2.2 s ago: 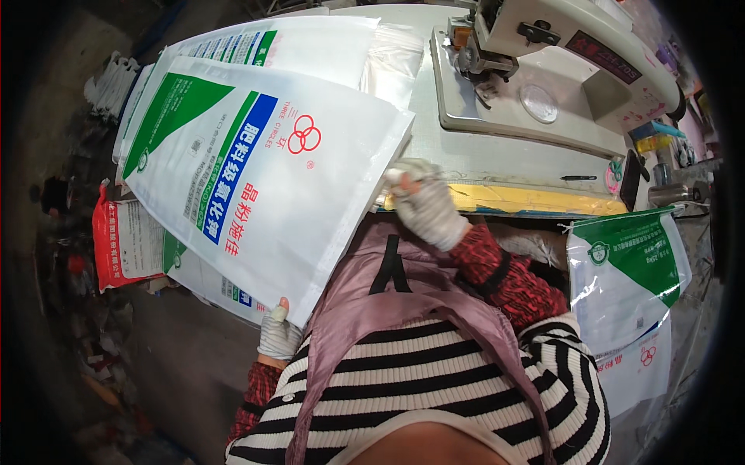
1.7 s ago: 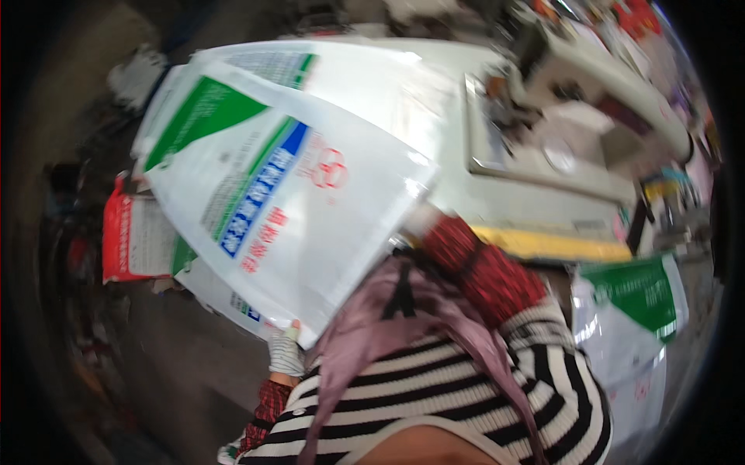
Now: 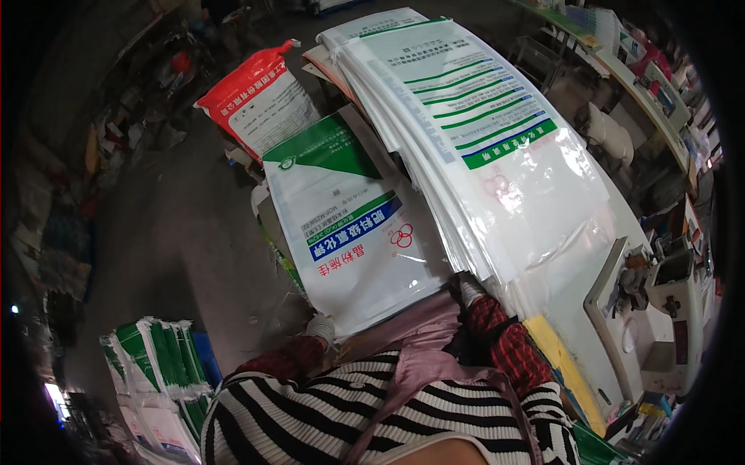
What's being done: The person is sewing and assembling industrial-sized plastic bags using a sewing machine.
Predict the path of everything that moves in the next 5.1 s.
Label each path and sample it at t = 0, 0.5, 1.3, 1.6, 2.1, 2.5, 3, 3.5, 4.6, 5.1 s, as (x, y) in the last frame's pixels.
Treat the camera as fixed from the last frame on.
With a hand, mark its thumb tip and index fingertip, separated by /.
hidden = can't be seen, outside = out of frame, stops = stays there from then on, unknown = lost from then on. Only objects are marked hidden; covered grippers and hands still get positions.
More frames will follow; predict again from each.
white printed woven plastic bag: (483, 134) (483, 134) (493, 139) (504, 137) (494, 134) (490, 133) (495, 137) (486, 138) (518, 167) (505, 165)
left hand: (332, 317)/(324, 320) (315, 310)/(298, 305) (541, 236)/(538, 231) (539, 229)/(535, 227) (534, 212)/(530, 221) (565, 251)/(561, 245) (564, 263)/(554, 255) (521, 160)/(524, 174) (477, 199)/(468, 201) (433, 229)/(429, 226)
right hand: (456, 269)/(450, 274) (447, 284)/(453, 272) (556, 259)/(555, 255) (553, 237)/(545, 243) (562, 270)/(568, 266) (568, 262)/(565, 267) (555, 275)/(556, 277) (548, 286)/(544, 295) (596, 254)/(593, 257) (589, 227)/(586, 230)

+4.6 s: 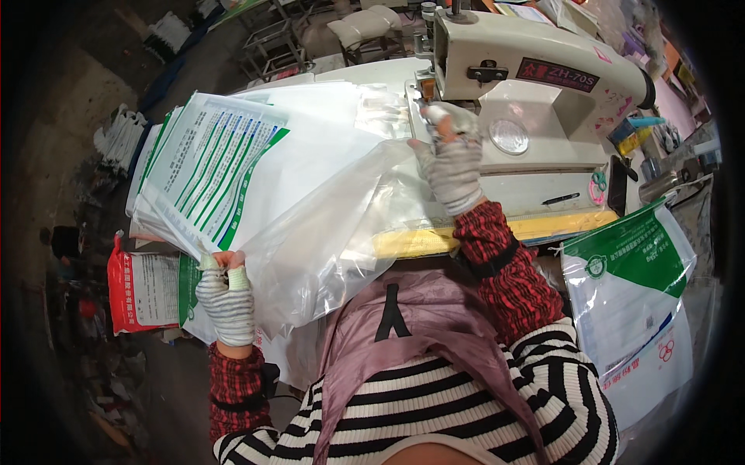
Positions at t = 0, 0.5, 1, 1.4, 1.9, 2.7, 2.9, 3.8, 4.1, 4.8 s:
white printed woven plastic bag: (256, 180) (250, 189) (235, 215) (241, 220) (253, 230) (353, 165) (341, 166) (349, 141) (362, 140) (365, 120)
left hand: (235, 255)/(234, 261) (232, 305)/(233, 303) (316, 303)/(306, 285) (226, 286)/(216, 280) (206, 312)/(195, 300) (367, 48)/(357, 45) (414, 116)/(405, 117) (358, 222)/(358, 220) (429, 275)/(424, 260) (439, 225)/(438, 219)
right hand: (408, 140)/(414, 141) (383, 124)/(389, 127) (341, 182)/(334, 181) (404, 225)/(400, 226) (417, 227)/(408, 223) (437, 268)/(432, 249) (478, 292)/(482, 263) (436, 165)/(436, 143) (446, 175)/(444, 140) (443, 186)/(446, 154)

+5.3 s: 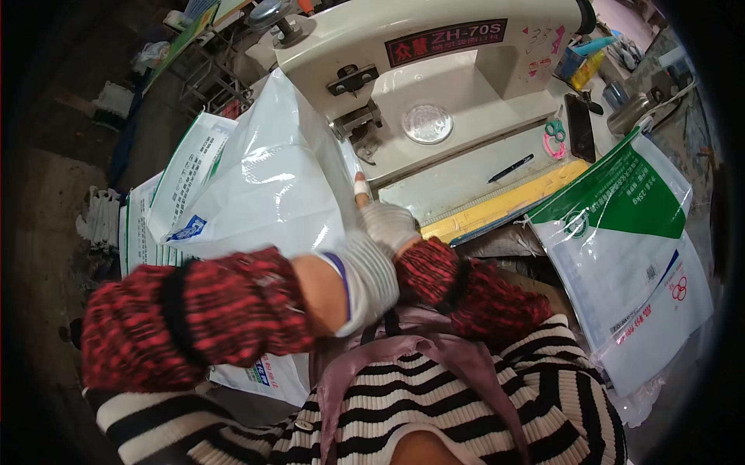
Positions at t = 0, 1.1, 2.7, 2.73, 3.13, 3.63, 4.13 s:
white printed woven plastic bag: (256, 180) (258, 173) (256, 216) (256, 216) (257, 220) (240, 206) (197, 182)
left hand: (379, 274)/(372, 271) (382, 260)/(377, 244) (347, 206)/(338, 196) (348, 208)/(339, 200) (376, 225)/(373, 219) (376, 256)/(371, 252) (346, 173)/(339, 170)
right hand: (366, 215)/(370, 177) (371, 225)/(367, 185) (372, 266)/(362, 245) (372, 266)/(362, 244) (378, 202)/(372, 210) (362, 221)/(376, 212) (314, 209)/(326, 200)

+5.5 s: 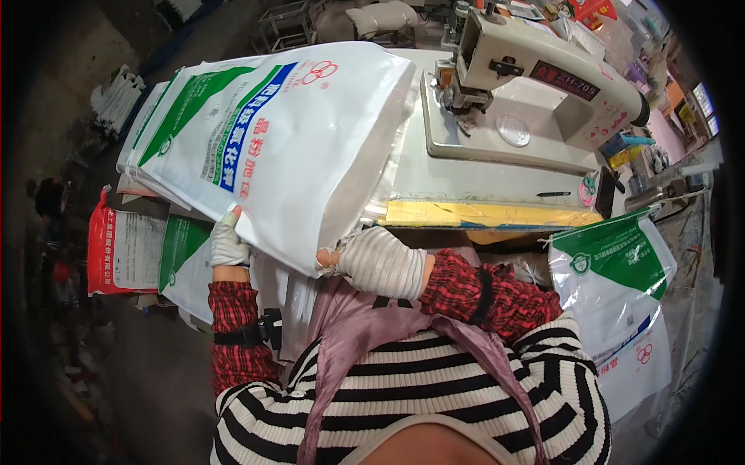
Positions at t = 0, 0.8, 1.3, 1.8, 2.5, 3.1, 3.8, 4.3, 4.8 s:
white printed woven plastic bag: (268, 139) (258, 200) (255, 183) (246, 183) (237, 211) (193, 324) (219, 288) (219, 293) (203, 259)
left hand: (237, 209)/(239, 203) (254, 291)/(271, 280) (282, 303)/(296, 300) (271, 311)/(275, 314) (273, 327)/(285, 318) (270, 401)/(263, 405) (288, 369)/(288, 371) (316, 374)/(306, 374) (281, 366)/(260, 369)
right hand: (343, 265)/(340, 256) (375, 222)/(375, 210) (319, 221)/(314, 204) (363, 156)/(380, 134) (398, 196)/(405, 186) (287, 289)/(294, 285) (342, 242)/(342, 234) (347, 231)/(344, 222) (355, 255)/(354, 247)

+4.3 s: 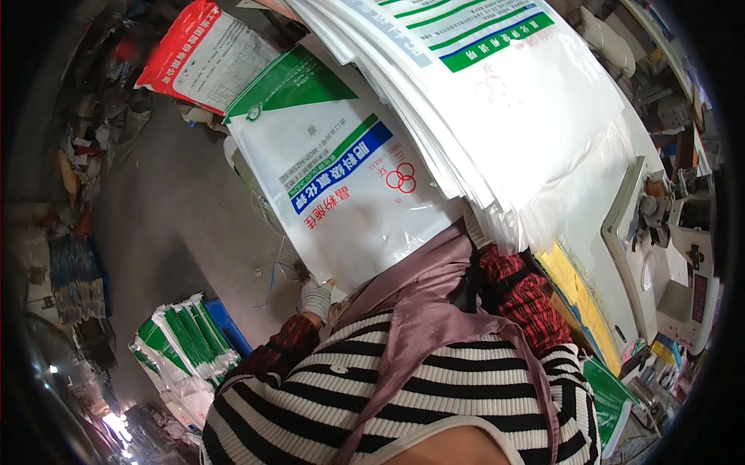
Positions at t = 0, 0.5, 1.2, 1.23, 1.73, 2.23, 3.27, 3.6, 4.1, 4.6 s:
white printed woven plastic bag: (338, 169) (350, 123) stops
white printed woven plastic bag: (489, 46) (489, 46) (533, 49) (537, 49) (559, 56) (548, 58) (591, 135) (597, 140) (574, 133) (477, 130)
left hand: (330, 281)/(318, 273) (308, 256)/(284, 244) (547, 163)/(543, 152) (547, 161)/(542, 151) (545, 121)/(539, 118) (550, 161)/(547, 155) (453, 143)/(438, 141) (456, 133)/(447, 140) (374, 209)/(387, 197) (471, 245)/(474, 220)
right hand: (473, 196)/(475, 186) (462, 219)/(462, 211) (561, 202)/(559, 196) (563, 197)/(562, 191) (567, 156)/(560, 166) (569, 154)/(549, 161) (589, 193)/(601, 187) (603, 203)/(602, 211) (602, 156)/(614, 151) (528, 199)/(525, 196)

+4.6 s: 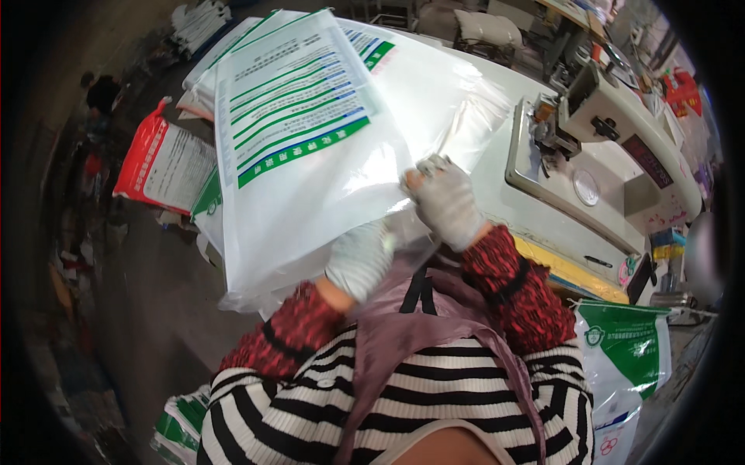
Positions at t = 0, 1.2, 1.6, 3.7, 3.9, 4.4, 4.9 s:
white printed woven plastic bag: (305, 151) (329, 143) (451, 123) (459, 92) (462, 94) (474, 64) (481, 84)
left hand: (385, 248)/(380, 227) (168, 205)/(181, 186) (489, 47)/(485, 44) (490, 241)/(490, 236) (492, 252)/(489, 247) (498, 151)/(492, 135) (529, 217)/(525, 213)
right hand: (422, 187)/(418, 186) (459, 225)/(456, 225) (470, 254)/(459, 241) (504, 177)/(515, 162) (503, 179)/(519, 170) (512, 167)/(518, 151) (513, 159)/(508, 161)

